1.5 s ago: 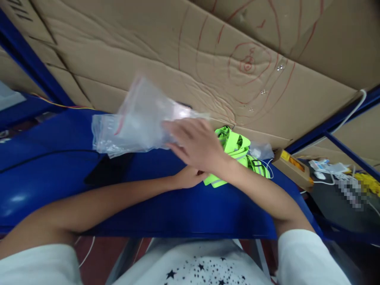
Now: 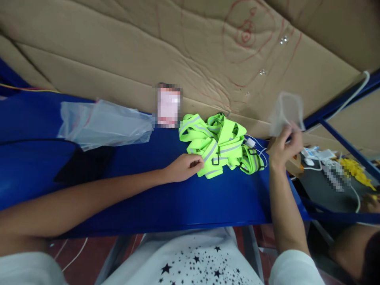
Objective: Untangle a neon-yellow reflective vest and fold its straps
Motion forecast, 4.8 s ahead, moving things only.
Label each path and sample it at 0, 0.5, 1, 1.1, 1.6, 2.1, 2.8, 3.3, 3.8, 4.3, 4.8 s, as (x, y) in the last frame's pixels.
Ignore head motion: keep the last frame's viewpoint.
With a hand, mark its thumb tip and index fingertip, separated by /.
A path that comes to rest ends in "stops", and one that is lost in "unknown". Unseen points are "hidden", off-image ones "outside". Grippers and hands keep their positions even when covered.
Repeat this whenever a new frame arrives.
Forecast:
small clear plastic bag: (287, 113) (113, 118) (129, 118) (129, 118) (129, 118) (129, 118) (129, 118) (129, 118) (129, 118) hidden hidden
neon-yellow reflective strap vest: (210, 157) (210, 157) (210, 157) (210, 157) (210, 157) (210, 157) (210, 159) (211, 162) (208, 168) (207, 169) (207, 178)
right hand: (287, 127)/(284, 122) (79, 119)/(88, 106) (207, 161)/(201, 150) (232, 155)/(229, 145) (223, 160)/(225, 147) (237, 150)/(245, 135) (213, 174)/(213, 153) (221, 172)/(217, 158) (213, 174)/(212, 154) (213, 175)/(213, 152) (216, 172)/(215, 151)

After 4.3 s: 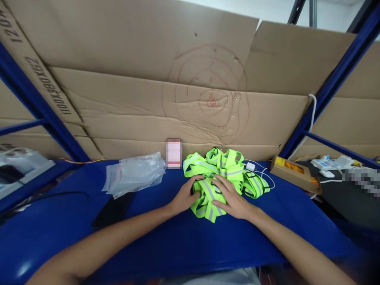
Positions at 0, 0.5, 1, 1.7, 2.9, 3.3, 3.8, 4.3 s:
neon-yellow reflective strap vest: (207, 199) (208, 207) (209, 193) (212, 175) (208, 191) (206, 173) (212, 184) (211, 189)
left hand: (198, 195)/(204, 181) (203, 197)/(206, 182) (200, 188)/(207, 183) (205, 163)/(207, 152) (197, 156)/(208, 147) (206, 156)/(208, 143) (211, 178)/(214, 166) (217, 178)/(204, 176)
right hand: (215, 204)/(211, 182) (216, 200)/(212, 181) (215, 199)/(213, 180) (227, 159)/(223, 157) (206, 160)/(202, 160) (222, 159)/(216, 152) (220, 181)/(224, 177) (216, 180)/(219, 177)

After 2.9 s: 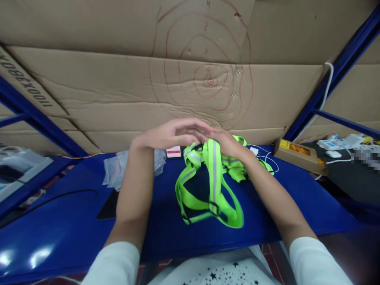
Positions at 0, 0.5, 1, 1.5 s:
neon-yellow reflective strap vest: (209, 179) (207, 160) (213, 171) (214, 178)
left hand: (194, 142)/(207, 132) (205, 142)/(207, 127) (212, 165)/(215, 152) (219, 164)/(204, 163)
right hand: (206, 146)/(201, 146) (223, 144)/(216, 137) (221, 167)/(226, 163) (217, 167)/(220, 163)

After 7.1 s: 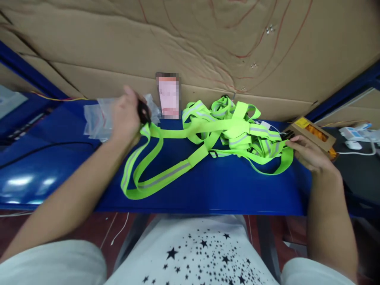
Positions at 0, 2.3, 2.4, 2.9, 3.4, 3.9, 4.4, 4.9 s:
neon-yellow reflective strap vest: (208, 148) (226, 156) (225, 161) (206, 169) (205, 173) (199, 173) (205, 168) (199, 162)
right hand: (285, 142)/(293, 141) (307, 142)/(315, 115) (270, 147)/(268, 124) (219, 156)/(205, 139) (214, 158)/(204, 137) (207, 174)/(206, 137) (209, 175)/(208, 134) (199, 158)/(197, 144)

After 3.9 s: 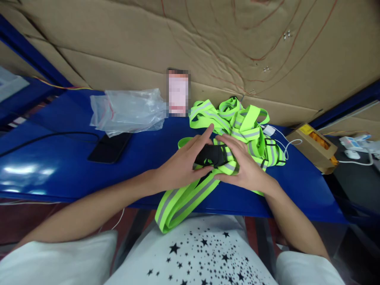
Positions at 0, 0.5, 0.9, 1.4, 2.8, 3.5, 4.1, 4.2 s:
neon-yellow reflective strap vest: (208, 173) (216, 168) (210, 162) (209, 163) (200, 157) (198, 159) (196, 159) (195, 159)
left hand: (212, 168)/(216, 127) (214, 176)/(214, 126) (211, 156)/(209, 134) (210, 149)/(207, 144) (213, 156)/(206, 136) (214, 160)/(213, 142) (213, 160)/(213, 147) (212, 159)/(211, 146)
right hand: (214, 175)/(217, 137) (221, 176)/(221, 135) (211, 159)/(208, 144) (212, 160)/(207, 145) (192, 139)/(186, 125) (197, 139)/(202, 142) (202, 129)/(204, 123) (204, 129)/(199, 125)

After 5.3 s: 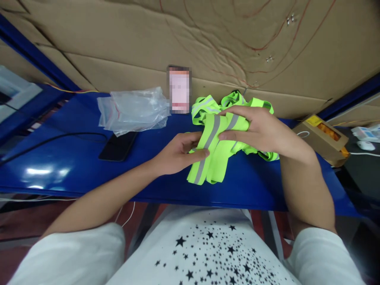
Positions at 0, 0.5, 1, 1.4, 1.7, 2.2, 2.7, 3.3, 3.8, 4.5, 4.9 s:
neon-yellow reflective strap vest: (216, 143) (207, 145) (204, 155) (206, 151) (204, 148) (205, 147) (209, 139) (208, 144) (206, 145) (200, 146) (201, 146)
left hand: (214, 154)/(215, 148) (215, 149)/(216, 144) (214, 172)/(218, 158) (206, 157)/(217, 143) (214, 161)/(219, 150) (215, 162)/(220, 158) (184, 118)/(197, 123) (198, 123)/(195, 120) (198, 125)/(193, 118) (201, 126)/(194, 120) (204, 135)/(194, 123)
right hand: (216, 137)/(215, 120) (211, 144)/(195, 121) (201, 166)/(185, 133) (204, 158)/(191, 127) (198, 144)/(199, 136) (200, 140)/(199, 133) (216, 127)/(208, 111) (209, 143)/(203, 115) (212, 143)/(205, 110) (213, 135)/(202, 108) (215, 134)/(200, 110)

